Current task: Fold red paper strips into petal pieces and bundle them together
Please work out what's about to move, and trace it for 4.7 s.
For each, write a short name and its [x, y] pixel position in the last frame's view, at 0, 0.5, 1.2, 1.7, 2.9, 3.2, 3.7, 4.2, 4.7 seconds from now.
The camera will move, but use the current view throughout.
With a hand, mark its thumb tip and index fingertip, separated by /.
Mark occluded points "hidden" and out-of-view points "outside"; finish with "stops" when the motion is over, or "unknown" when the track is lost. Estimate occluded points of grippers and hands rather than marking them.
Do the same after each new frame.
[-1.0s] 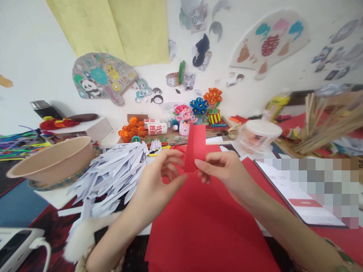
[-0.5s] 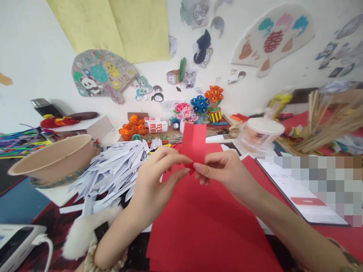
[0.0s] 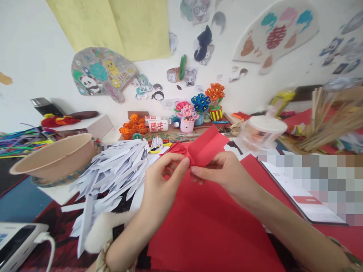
small folded red paper strip: [205, 148] [205, 149] [207, 148] [203, 152] [199, 155] [201, 164] [192, 175] [193, 175] [196, 175]
left hand: [188, 161]/[189, 167] [186, 162]/[190, 174] [188, 163]/[190, 179] [186, 161]/[187, 178] [187, 163]/[183, 172] [193, 170]/[189, 181] [180, 162]/[184, 161] [186, 158]/[185, 166] [192, 163]/[189, 167]
right hand: [189, 170]/[189, 172] [189, 168]/[188, 173] [191, 168]/[191, 172] [190, 174]/[193, 180] [187, 176]/[191, 183] [199, 148]/[219, 164] [189, 165]/[199, 181] [191, 167]/[206, 181] [194, 166]/[214, 180]

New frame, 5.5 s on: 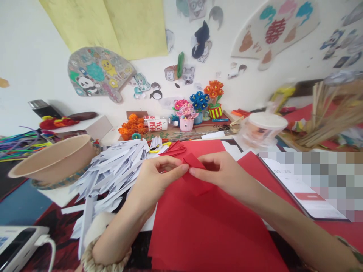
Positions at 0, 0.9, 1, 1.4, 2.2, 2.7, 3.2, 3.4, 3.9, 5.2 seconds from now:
small folded red paper strip: [197, 174] [200, 175] [199, 175] [202, 172] [200, 173] [200, 173] [202, 174] [202, 174] [203, 174] [195, 163]
left hand: [191, 166]/[187, 171] [185, 161]/[186, 172] [186, 163]/[188, 172] [187, 164]/[187, 174] [183, 161]/[185, 170] [185, 162]/[186, 173] [185, 162]/[186, 171] [187, 161]/[187, 169] [183, 160]/[185, 175] [185, 159]/[180, 168]
right hand: [188, 171]/[194, 180] [191, 170]/[207, 180] [191, 170]/[212, 179] [193, 165]/[218, 172] [193, 167]/[218, 173] [191, 169]/[215, 177] [189, 168]/[210, 178] [189, 169]/[212, 179] [189, 171]/[206, 182] [191, 165]/[192, 163]

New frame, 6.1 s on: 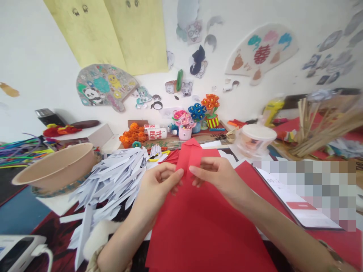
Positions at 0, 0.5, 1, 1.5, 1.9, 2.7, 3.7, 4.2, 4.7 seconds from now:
small folded red paper strip: [189, 159] [192, 157] [188, 155] [191, 154] [194, 158] [195, 158] [196, 160] [200, 155] [203, 154]
left hand: [187, 171]/[181, 176] [177, 181]/[190, 172] [182, 176]/[187, 171] [187, 171]/[185, 176] [186, 171]/[185, 181] [187, 173]/[188, 186] [182, 171]/[183, 182] [194, 176]/[196, 190] [196, 180]/[199, 189]
right hand: [188, 169]/[187, 172] [192, 171]/[206, 183] [189, 170]/[191, 180] [188, 175]/[186, 176] [185, 180]/[187, 185] [186, 176]/[187, 186] [190, 179]/[193, 186] [193, 172]/[200, 184] [196, 169]/[207, 181]

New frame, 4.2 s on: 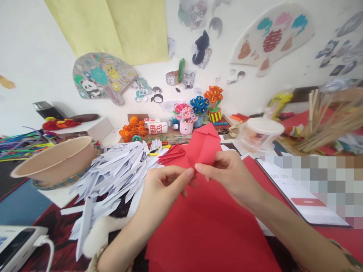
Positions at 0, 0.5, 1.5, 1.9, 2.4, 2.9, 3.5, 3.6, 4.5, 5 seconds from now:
small folded red paper strip: [202, 150] [206, 148] [201, 149] [194, 159] [191, 169] [194, 181] [195, 180] [195, 181] [197, 183] [196, 183]
left hand: [196, 171]/[198, 186] [198, 175]/[200, 184] [189, 168]/[187, 170] [186, 166]/[185, 175] [182, 176]/[177, 182] [184, 182]/[185, 183] [183, 175]/[187, 176] [183, 175]/[187, 177] [188, 183]/[192, 181] [189, 184]/[192, 182]
right hand: [195, 167]/[202, 179] [197, 163]/[209, 176] [190, 167]/[196, 177] [195, 155]/[202, 163] [195, 164]/[200, 167] [201, 179]/[203, 178] [207, 175]/[202, 175] [207, 175]/[202, 175] [211, 175]/[203, 181] [206, 178]/[202, 183]

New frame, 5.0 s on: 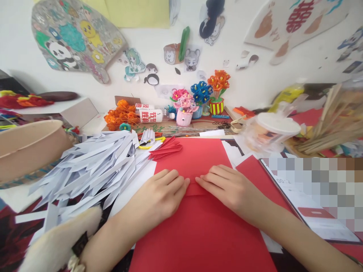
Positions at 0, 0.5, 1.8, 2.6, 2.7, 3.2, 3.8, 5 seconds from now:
small folded red paper strip: [193, 187] [193, 187] [192, 186] [193, 189] [193, 188] [196, 195] [199, 203] [203, 183]
left hand: [185, 189]/[188, 185] [183, 188]/[190, 186] [157, 179]/[186, 175] [180, 181]/[180, 181] [181, 182]/[179, 182] [195, 189]/[192, 194] [200, 191]/[200, 200] [196, 178]/[186, 190]
right hand: [205, 183]/[199, 186] [206, 183]/[202, 190] [220, 180]/[198, 181] [207, 178]/[198, 173] [205, 177]/[199, 174] [202, 184]/[201, 185] [204, 182]/[199, 182] [207, 204]/[206, 194]

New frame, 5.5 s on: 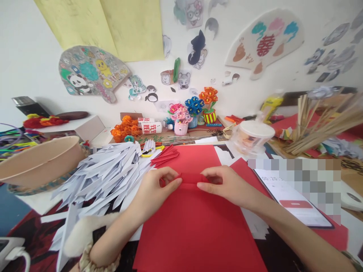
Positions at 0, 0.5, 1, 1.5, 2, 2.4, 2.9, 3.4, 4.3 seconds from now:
left hand: [184, 180]/[181, 186] [182, 184]/[185, 186] [180, 181]/[187, 181] [178, 181]/[186, 182] [179, 183]/[187, 182] [182, 186]/[186, 187] [186, 186]/[192, 184] [183, 188]/[188, 183] [182, 189]/[189, 185]
right hand: [196, 186]/[203, 191] [199, 183]/[199, 186] [201, 182]/[197, 182] [202, 180]/[195, 183] [205, 177]/[194, 185] [200, 183]/[194, 185] [199, 184]/[199, 190] [199, 182]/[204, 191] [199, 182]/[206, 193]

